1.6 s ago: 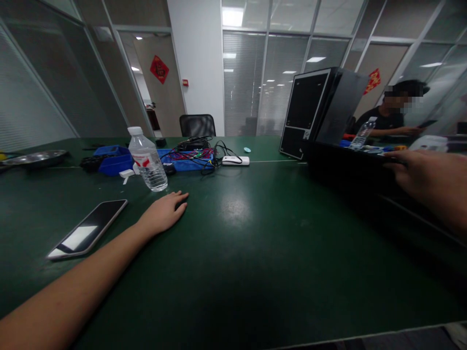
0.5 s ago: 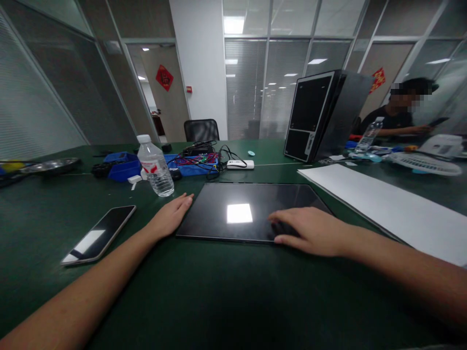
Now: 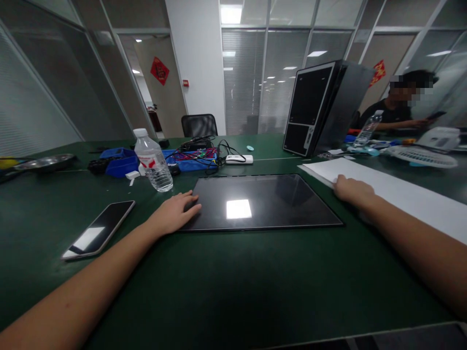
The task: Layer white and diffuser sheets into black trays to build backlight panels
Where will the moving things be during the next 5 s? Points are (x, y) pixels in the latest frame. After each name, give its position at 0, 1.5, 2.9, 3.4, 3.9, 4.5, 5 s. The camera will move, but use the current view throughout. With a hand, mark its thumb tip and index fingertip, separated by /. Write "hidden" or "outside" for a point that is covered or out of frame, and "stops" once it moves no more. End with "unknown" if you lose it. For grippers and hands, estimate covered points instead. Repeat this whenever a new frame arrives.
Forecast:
white backing sheet: (394, 199) (281, 196) (257, 204) (251, 204) stops
left hand: (202, 206)/(198, 198) (201, 210)/(198, 199) (201, 209)/(198, 209) (198, 209)/(194, 197) (205, 213)/(196, 196) (206, 214)/(199, 199) (206, 214)/(201, 197)
right hand: (334, 181)/(336, 183) (280, 220)/(271, 212) (299, 191)/(298, 190) (290, 198)/(287, 188) (291, 200)/(288, 186) (291, 200)/(296, 184) (294, 192)/(306, 195)

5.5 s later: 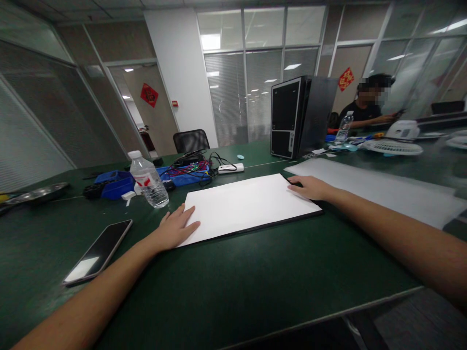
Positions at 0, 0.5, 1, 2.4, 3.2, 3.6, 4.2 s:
translucent diffuser sheet: (369, 186) (366, 185) (350, 179) (262, 201) (244, 215) (244, 213) (241, 206)
right hand: (289, 186)/(288, 180) (307, 180)/(318, 180) (309, 174)/(308, 172) (275, 196)/(277, 194) (279, 192)/(280, 191) (280, 192)/(283, 193) (276, 195)/(279, 194)

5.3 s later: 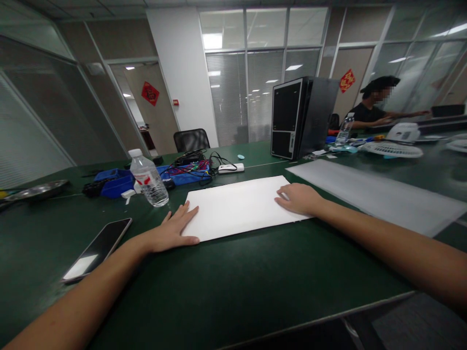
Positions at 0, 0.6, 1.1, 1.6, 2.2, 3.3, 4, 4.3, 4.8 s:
translucent diffuser sheet: (372, 192) (372, 192) (372, 192) (372, 192) (373, 189) (357, 187) (293, 190) (273, 194) (270, 197)
left hand: (200, 237)/(196, 207) (196, 246)/(200, 210) (197, 244)/(199, 209) (198, 244)/(199, 209) (197, 227)/(196, 206) (196, 217)/(197, 207) (197, 223)/(198, 211) stops
right hand: (276, 198)/(280, 198) (276, 198)/(280, 197) (278, 195)/(283, 189) (277, 195)/(281, 193) (304, 182)/(311, 180) (308, 179)/(303, 173) (280, 191)/(267, 187) (273, 207)/(263, 202) (290, 189)/(290, 187)

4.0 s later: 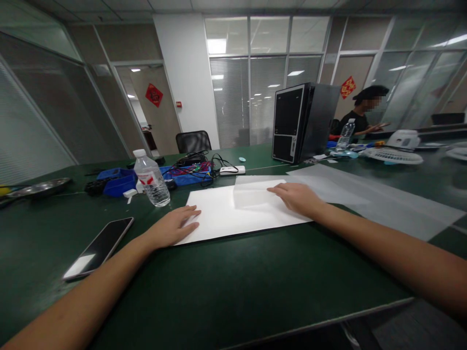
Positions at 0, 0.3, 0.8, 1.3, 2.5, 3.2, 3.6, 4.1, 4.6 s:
translucent diffuser sheet: (296, 193) (276, 196) (272, 199) (258, 205) (246, 209) stops
right hand: (282, 194)/(268, 190) (274, 210)/(264, 204) (292, 193)/(291, 190) (291, 190)/(292, 186) (287, 192)/(284, 188) (279, 231)/(261, 211) stops

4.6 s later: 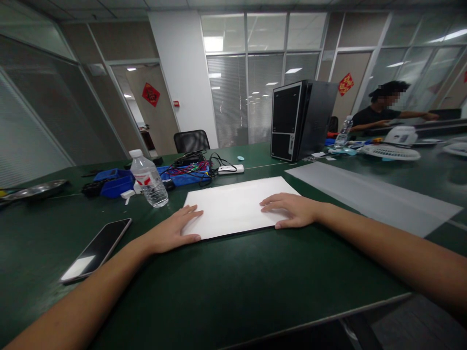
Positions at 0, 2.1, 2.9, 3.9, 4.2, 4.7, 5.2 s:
translucent diffuser sheet: (242, 206) (211, 210) (211, 210) (211, 210) (211, 210) hidden hidden
translucent diffuser sheet: (370, 193) (369, 190) (277, 197) (271, 201) (267, 202) (263, 204) (252, 206)
right hand: (277, 228)/(261, 212) (306, 181)/(309, 183) (276, 212)/(274, 211) (276, 224)/(271, 219) (281, 192)/(278, 188) (297, 183)/(309, 183) (289, 188)/(300, 187)

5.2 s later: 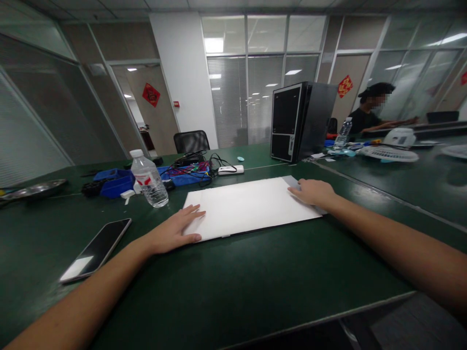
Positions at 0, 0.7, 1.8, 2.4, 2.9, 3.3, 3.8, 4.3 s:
left hand: (203, 237)/(205, 212) (201, 245)/(206, 213) (202, 242)/(205, 213) (203, 242)/(205, 214) (202, 243)/(205, 213) (202, 243)/(205, 212) (201, 243)/(205, 213) (195, 215)/(194, 202)
right hand: (288, 188)/(299, 188) (284, 184)/(290, 185) (284, 189)/(287, 185) (282, 195)/(284, 188) (282, 196)/(281, 190) (281, 197)/(279, 188) (281, 195)/(279, 188) (284, 186)/(286, 183)

